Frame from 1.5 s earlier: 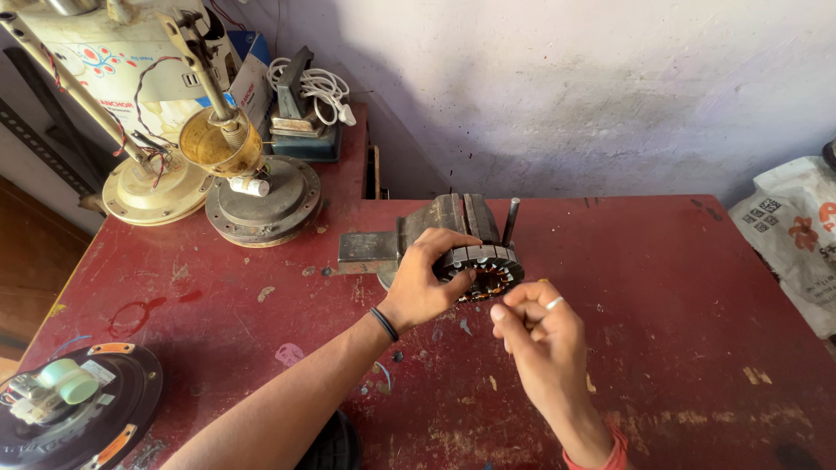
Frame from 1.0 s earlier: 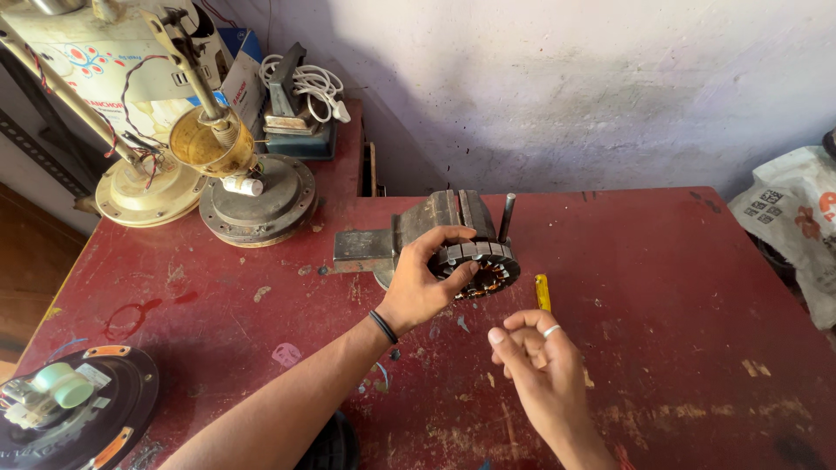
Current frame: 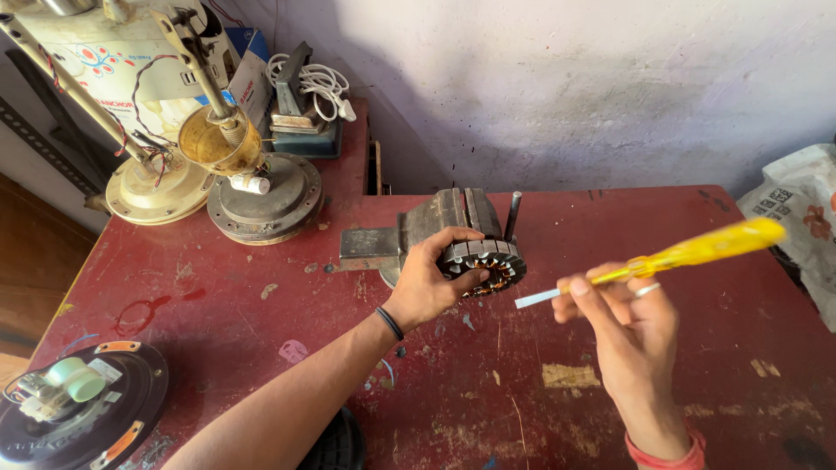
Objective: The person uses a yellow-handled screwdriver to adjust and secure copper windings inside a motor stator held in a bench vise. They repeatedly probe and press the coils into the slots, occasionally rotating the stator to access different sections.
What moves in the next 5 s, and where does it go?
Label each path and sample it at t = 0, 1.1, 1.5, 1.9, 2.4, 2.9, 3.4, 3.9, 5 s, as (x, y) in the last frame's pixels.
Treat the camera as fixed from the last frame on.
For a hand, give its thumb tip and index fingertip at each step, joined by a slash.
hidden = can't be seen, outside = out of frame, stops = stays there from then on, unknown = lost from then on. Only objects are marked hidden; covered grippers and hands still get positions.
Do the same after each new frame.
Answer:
yellow-handled screwdriver: (650, 265) (578, 249) (615, 261) (588, 310) (565, 329) (567, 306) (569, 277) stops
thin copper wire strand: (511, 392) (511, 392) (511, 392) (511, 392) (511, 392) (504, 336) (497, 287) (495, 290) (496, 326)
left hand: (486, 277)/(481, 242) (486, 270)/(479, 247) (484, 272)/(479, 248) (482, 272)/(476, 248) (479, 270)/(475, 250) (482, 270)/(479, 218) (482, 270)/(481, 223) (480, 262)/(476, 223) (467, 278)/(486, 273)
right hand: (586, 293)/(587, 283) (519, 259)/(522, 252) (550, 262)/(550, 258) (574, 332)/(574, 336) (559, 336)/(573, 342) (494, 275)/(498, 272) (499, 278)/(493, 277) (495, 275)/(491, 275) (499, 336)/(494, 334)

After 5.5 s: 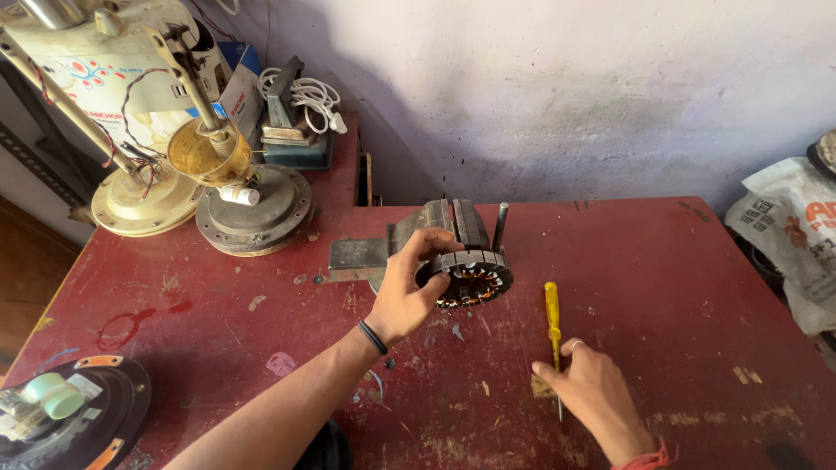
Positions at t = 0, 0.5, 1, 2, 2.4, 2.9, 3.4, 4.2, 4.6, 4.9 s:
yellow-handled screwdriver: (555, 339) (656, 267) (554, 231) (563, 315) (533, 324) (521, 327) (503, 301) stops
motor stator with copper windings: (470, 277) (467, 273) (462, 270) (460, 268) (471, 267) (475, 265) (459, 271) (454, 274) (445, 274) (445, 273)
thin copper wire strand: (482, 350) (485, 370) (489, 391) hidden hidden hidden hidden (470, 316) (466, 249) (453, 238)
left hand: (442, 279)/(452, 242) (447, 276)/(454, 243) (452, 275)/(456, 243) (449, 274)/(449, 240) (456, 273)/(457, 237) (453, 315)/(451, 268) (434, 315)/(445, 281) (459, 311)/(452, 297) (447, 293)/(436, 282) (449, 288)/(434, 265)
right hand: (542, 367)/(561, 363) (577, 288)/(577, 275) (500, 253)/(502, 244) (554, 339)/(550, 334) (531, 349)/(535, 340) (524, 350)/(533, 351) (508, 319)/(502, 320) (484, 336)/(473, 329) (472, 249)/(475, 241) (458, 238)/(461, 230)

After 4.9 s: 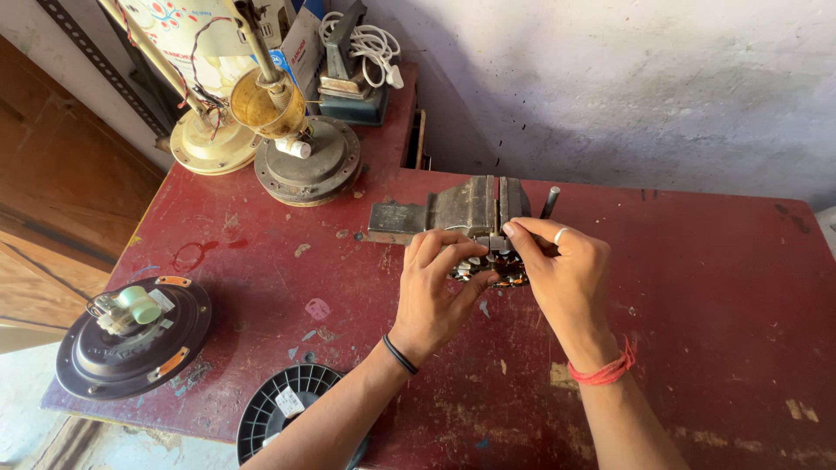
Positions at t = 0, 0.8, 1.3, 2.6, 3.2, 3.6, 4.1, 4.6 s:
yellow-handled screwdriver: (550, 297) (550, 297) (550, 297) (550, 297) (550, 297) (559, 322) (633, 295) (605, 242)
thin copper wire strand: (506, 228) (521, 306) (517, 273) (503, 311) (492, 332) (500, 327) stops
left hand: (494, 276)/(482, 251) (486, 256)/(492, 231) (497, 255)/(499, 236) (503, 273)/(496, 238) (501, 266)/(487, 198) (500, 266)/(492, 204) (500, 270)/(496, 211) (501, 269)/(496, 214)
right hand: (512, 226)/(516, 216) (524, 244)/(528, 233) (531, 273)/(537, 261) (517, 327)/(513, 318) (490, 395)/(486, 395) (575, 362)/(593, 345) (600, 345)/(595, 334) (537, 251)/(537, 246)

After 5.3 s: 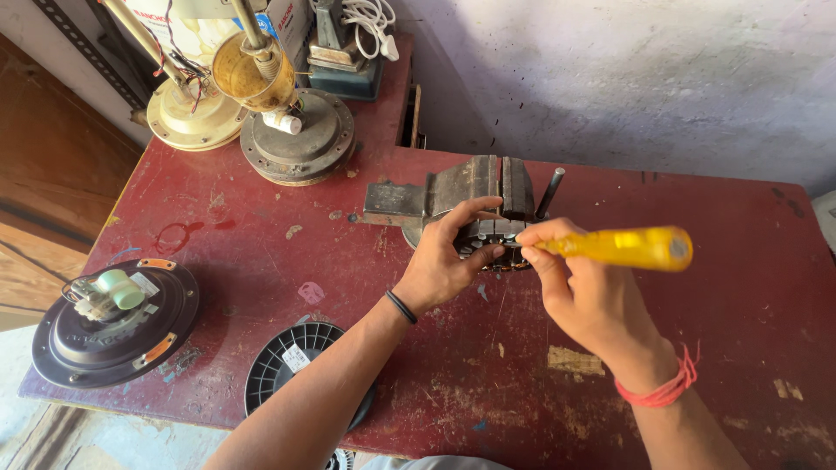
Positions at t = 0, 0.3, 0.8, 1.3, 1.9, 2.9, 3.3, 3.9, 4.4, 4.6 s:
yellow-handled screwdriver: (588, 245) (602, 269) (695, 267) (592, 334) stops
thin copper wire strand: (504, 313) (504, 313) (504, 313) (504, 313) (515, 291) (509, 305) (526, 228) (524, 226) (523, 257) (520, 263)
left hand: (503, 255)/(500, 200) (504, 251)/(499, 199) (505, 251)/(500, 198) (507, 251)/(501, 195) (507, 251)/(501, 195) (487, 260)/(508, 254) (481, 262)/(491, 237) (486, 268)/(502, 216) (485, 254)/(502, 221) (488, 254)/(501, 220)
right hand: (530, 248)/(528, 241) (538, 254)/(536, 246) (609, 271)/(602, 268) (576, 362)/(593, 375) (518, 284)/(520, 286) (505, 319)/(501, 324) (529, 232)/(525, 237) (527, 240)/(530, 234) (523, 264)/(526, 257) (521, 268)/(522, 263)

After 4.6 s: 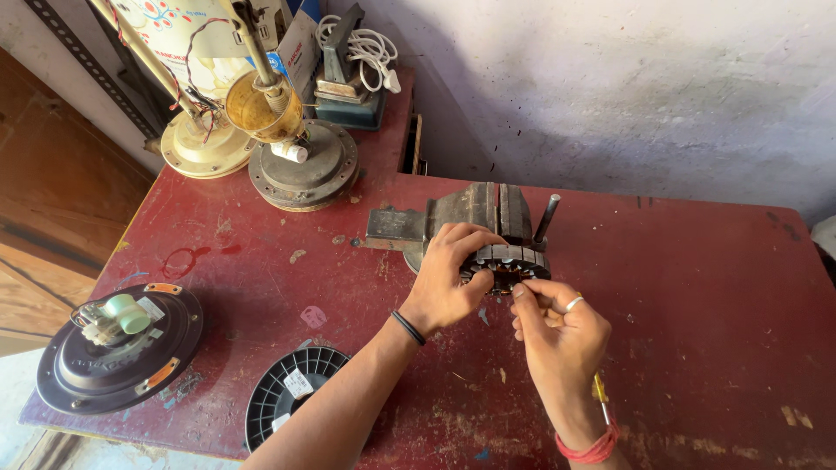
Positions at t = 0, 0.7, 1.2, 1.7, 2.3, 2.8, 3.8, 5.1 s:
yellow-handled screwdriver: (598, 383) (598, 383) (598, 383) (598, 383) (591, 355) (696, 284) (606, 232) (548, 225)
thin copper wire strand: (516, 286) (512, 313) (506, 322) (491, 351) hidden hidden hidden hidden
left hand: (486, 277)/(498, 243) (499, 277)/(495, 237) stops
right hand: (519, 290)/(520, 285) (516, 324)/(516, 317) (509, 337)/(509, 328) (476, 390)/(475, 383) (591, 387)/(609, 376) (622, 303)/(631, 280) (538, 258)/(553, 247) (510, 258)/(515, 254)

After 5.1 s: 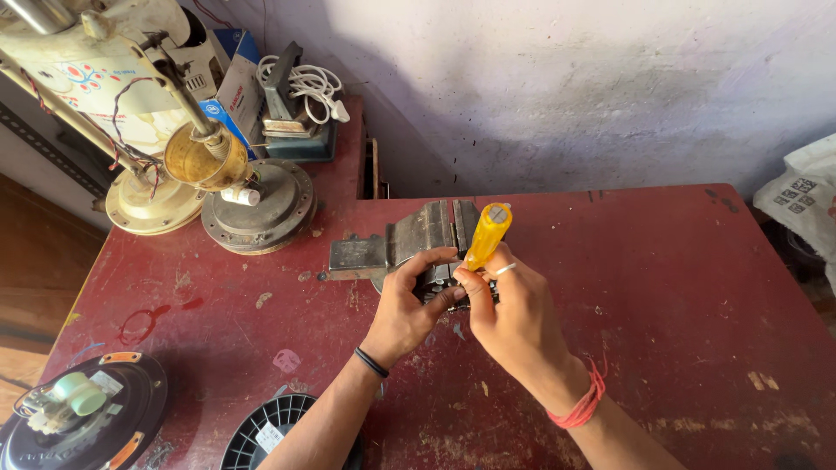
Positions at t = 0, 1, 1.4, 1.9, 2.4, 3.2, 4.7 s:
yellow-handled screwdriver: (483, 243) (556, 347) (542, 306) (542, 306) (542, 306) (542, 306) hidden
thin copper wire strand: hidden hidden hidden (466, 318) (476, 342) (471, 255) (486, 288)
left hand: (466, 293)/(456, 253) (457, 301)/(461, 260) (443, 302)/(463, 265) (443, 308)/(474, 277) (474, 309)/(472, 292) (464, 296)/(461, 286) (457, 287)/(457, 256)
right hand: (467, 271)/(471, 267) (549, 365)/(563, 367) (529, 332)/(530, 339) (470, 320)/(468, 321) (485, 320)/(483, 315) (477, 253)/(479, 251) (494, 291)/(494, 289)

